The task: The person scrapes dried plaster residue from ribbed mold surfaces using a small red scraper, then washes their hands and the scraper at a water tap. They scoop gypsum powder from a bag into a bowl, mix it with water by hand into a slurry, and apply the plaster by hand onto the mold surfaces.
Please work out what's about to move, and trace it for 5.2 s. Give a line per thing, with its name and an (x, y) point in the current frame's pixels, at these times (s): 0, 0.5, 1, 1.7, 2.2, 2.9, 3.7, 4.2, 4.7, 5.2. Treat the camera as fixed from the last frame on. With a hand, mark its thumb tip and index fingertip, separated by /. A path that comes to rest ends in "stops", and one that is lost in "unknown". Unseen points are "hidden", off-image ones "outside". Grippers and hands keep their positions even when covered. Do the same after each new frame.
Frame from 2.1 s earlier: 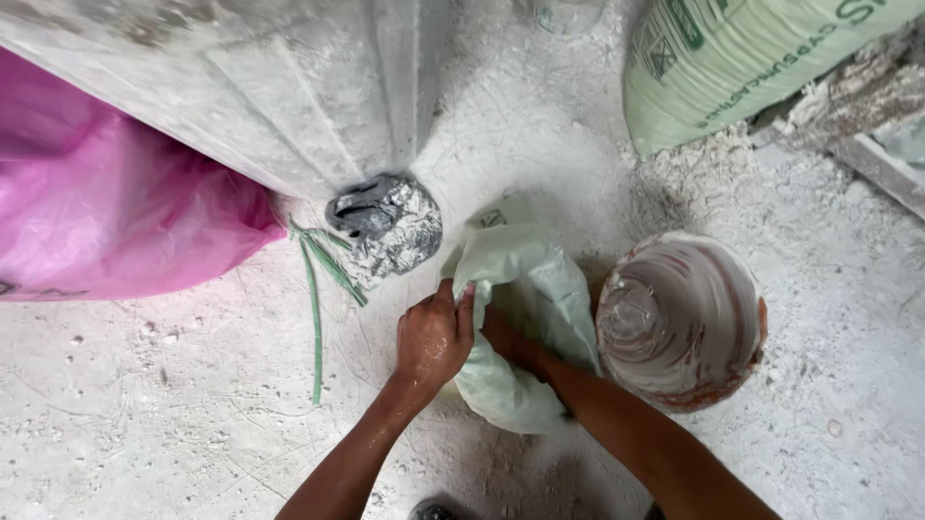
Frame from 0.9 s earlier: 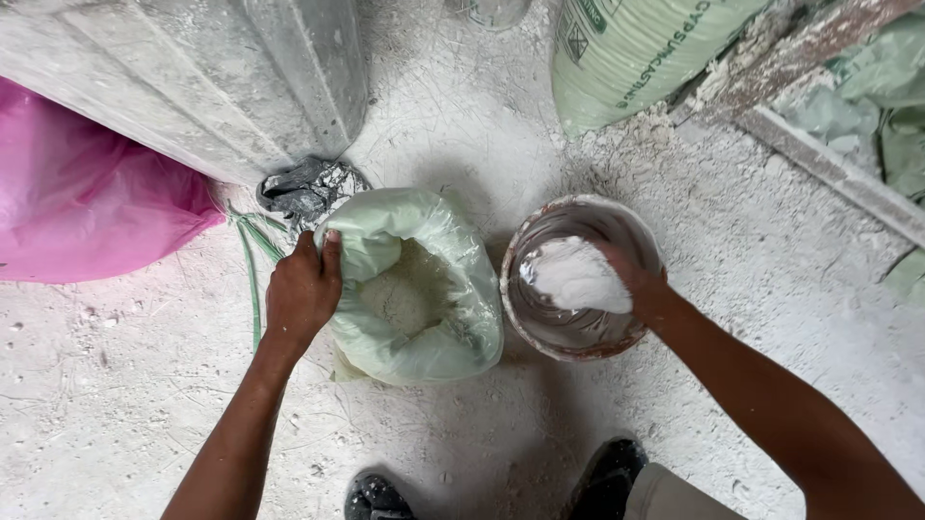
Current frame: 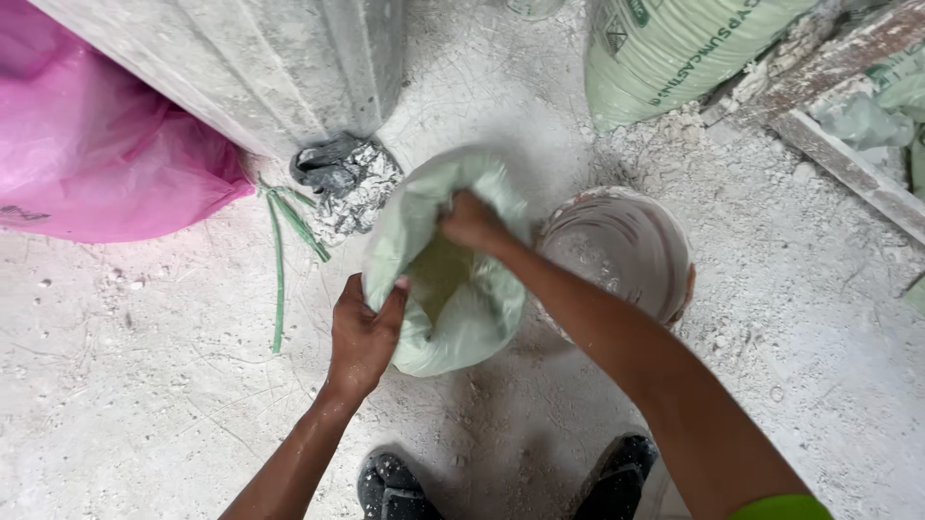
small open green gypsum bag: (445, 266) (470, 263) (478, 277) (453, 286) (457, 286) (465, 300) (461, 293) (452, 295) (448, 296) (445, 288)
left hand: (402, 283)/(392, 281) (432, 291)/(425, 284) (406, 275)/(401, 269) (391, 280)/(358, 239) (415, 255)/(374, 227) (415, 273)/(396, 244) (411, 260)/(387, 231) (413, 264)/(378, 231) (414, 269)/(368, 228) (504, 333)/(497, 313)
right hand: (437, 226)/(436, 201) (437, 203)/(447, 186) (415, 290)/(418, 269) (542, 264)/(515, 271) (618, 245)/(608, 250) (413, 327)/(414, 309) (611, 264)/(608, 251) (583, 300)/(588, 282) (570, 308)/(584, 263) (572, 297)/(577, 279)

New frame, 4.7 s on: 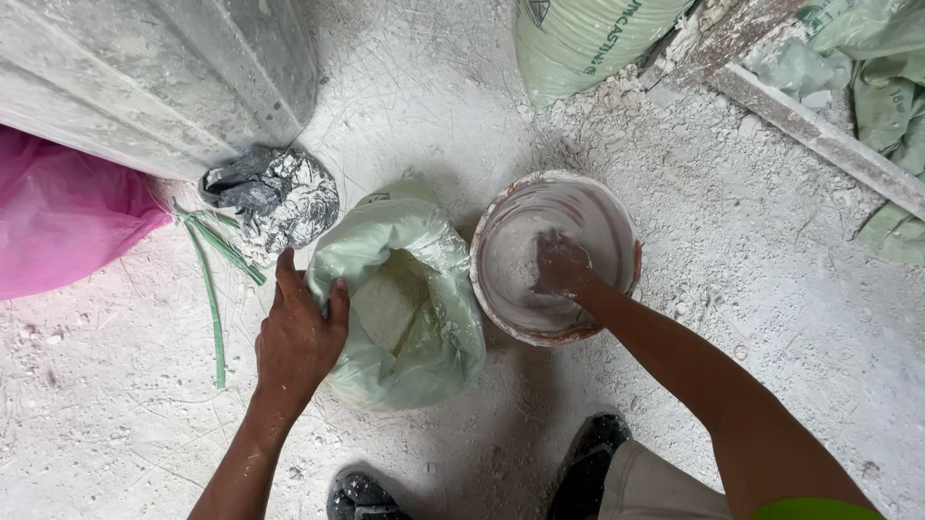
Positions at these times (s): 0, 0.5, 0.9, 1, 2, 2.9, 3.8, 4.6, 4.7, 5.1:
plaster-coated orange mixing bowl: (555, 257) (555, 257) (555, 259) (558, 259) (562, 262) (573, 279) hidden hidden hidden hidden
small open green gypsum bag: (397, 299) (385, 283) stops
left hand: (340, 284)/(284, 246) (446, 337)/(440, 316) (531, 330)/(514, 321) (531, 326)/(525, 326) (523, 327)/(525, 325) (520, 328)/(516, 306) unknown
right hand: (531, 291)/(539, 243) (532, 280)/(536, 260) (531, 285)/(523, 250) (548, 280)/(548, 251) (540, 281)/(547, 249) (553, 298)/(544, 264) outside outside outside outside

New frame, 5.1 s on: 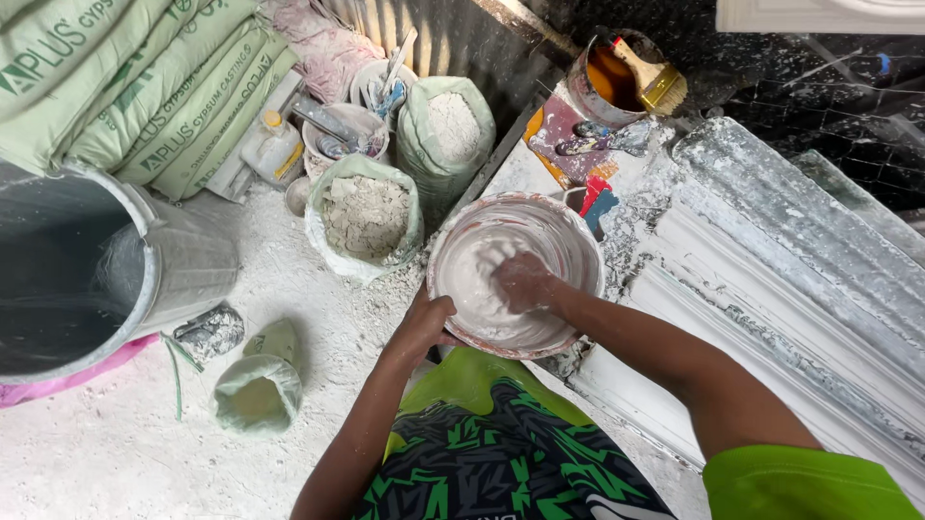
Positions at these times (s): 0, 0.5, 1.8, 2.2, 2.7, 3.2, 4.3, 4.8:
right hand: (506, 305)/(489, 276) (492, 290)/(495, 286) (489, 281)/(485, 272) (516, 281)/(500, 267) (501, 293)/(501, 284) (504, 290)/(483, 273) (512, 283)/(500, 272) (494, 290)/(494, 279)

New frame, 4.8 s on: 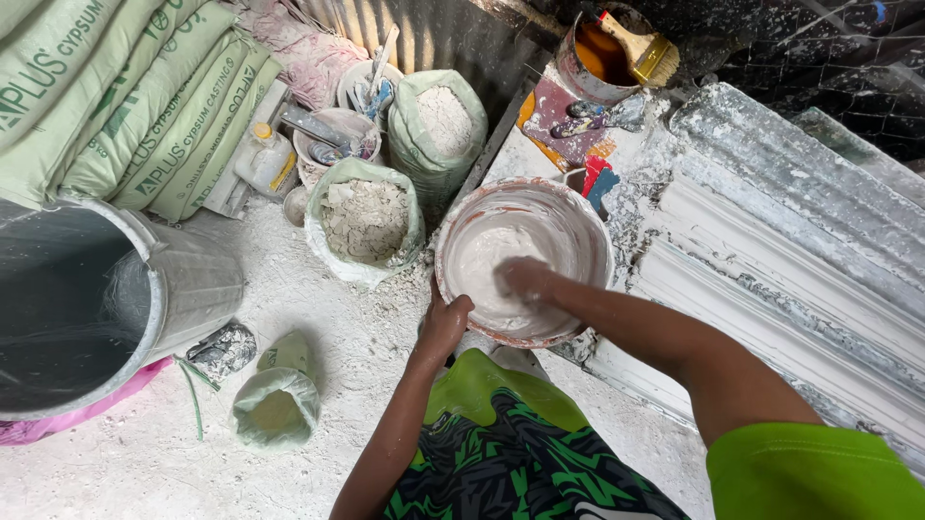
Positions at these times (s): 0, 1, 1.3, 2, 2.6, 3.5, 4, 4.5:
plaster-coated orange mixing bowl: (523, 261) (528, 255) (523, 242) (504, 241) (511, 241) stops
left hand: (468, 302)/(436, 269) (467, 286)/(436, 253) (456, 273)/(417, 250) (445, 287)/(400, 273) (453, 283)/(412, 262) (462, 287)/(417, 264) stops
right hand: (498, 279)/(498, 269) (489, 278)/(493, 276) (481, 255)/(482, 254) (474, 248)/(468, 239) (483, 262)/(479, 258) (500, 235)/(497, 229) (524, 258)/(507, 231) (497, 254)/(499, 249)

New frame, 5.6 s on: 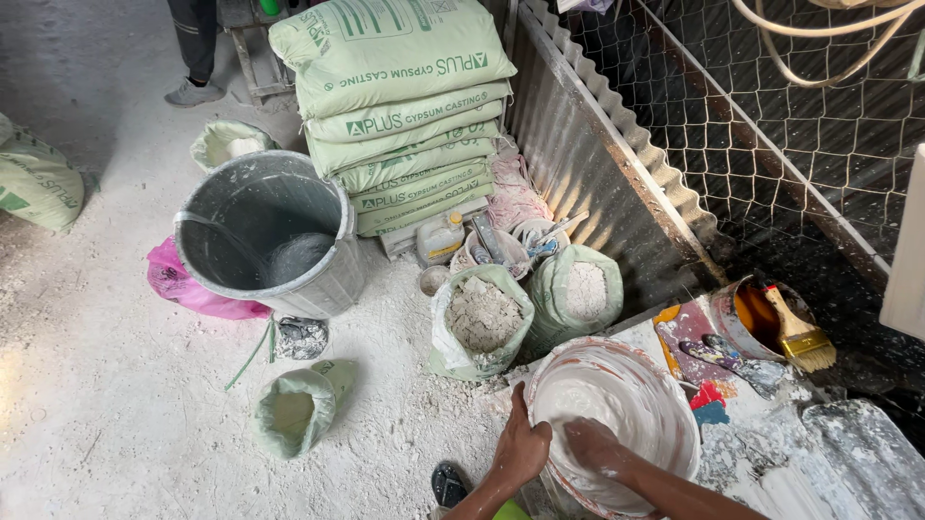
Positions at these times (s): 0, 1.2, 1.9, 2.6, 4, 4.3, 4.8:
plaster-coated orange mixing bowl: (610, 426) (597, 421) (575, 415) (605, 402) outside outside outside
left hand: (543, 425)/(514, 382) (528, 434)/(521, 400) (509, 439)/(491, 399) (538, 435)/(518, 395) outside outside outside
right hand: (577, 447)/(574, 429) (557, 425)/(556, 417) (545, 445)/(548, 434) (571, 403)/(569, 393) outside outside outside

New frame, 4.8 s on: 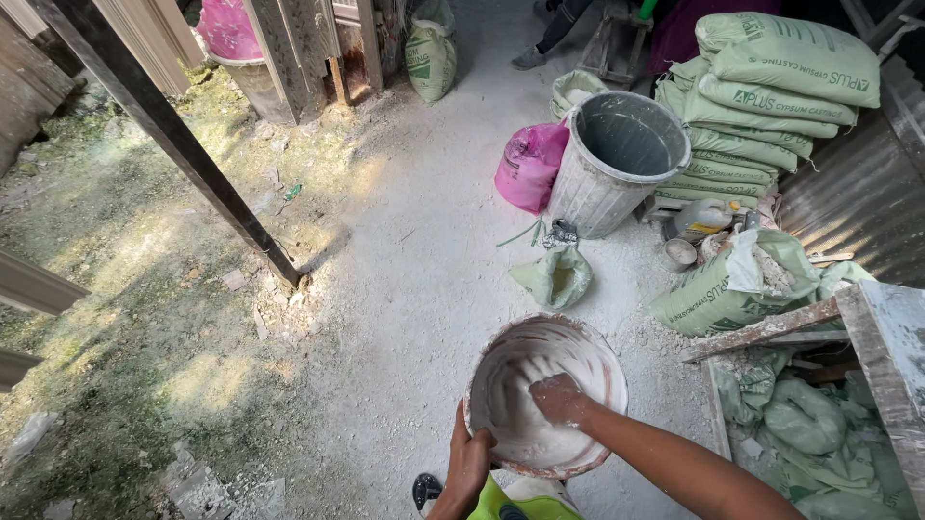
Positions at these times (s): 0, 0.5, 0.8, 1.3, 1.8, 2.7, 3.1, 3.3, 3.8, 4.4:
plaster-coated orange mixing bowl: (546, 396) (538, 407) (542, 416) (534, 411) (539, 402) (531, 399) (540, 423) (552, 426) (626, 502) outside
left hand: (485, 437)/(469, 397) (479, 443)/(467, 399) (478, 453)/(461, 411) (472, 445)/(458, 403) (478, 434)/(468, 391) (468, 422)/(454, 382) (477, 433)/(466, 387) (483, 437)/(476, 393) (549, 490)/(554, 441) outside
right hand: (540, 412)/(523, 392) (508, 423)/(502, 406) (499, 423)/(499, 412) (510, 421)/(509, 407) (500, 414)/(502, 398) (499, 389)/(499, 376) (512, 410)/(496, 403) (523, 413)/(507, 404) (604, 473)/(590, 458) outside

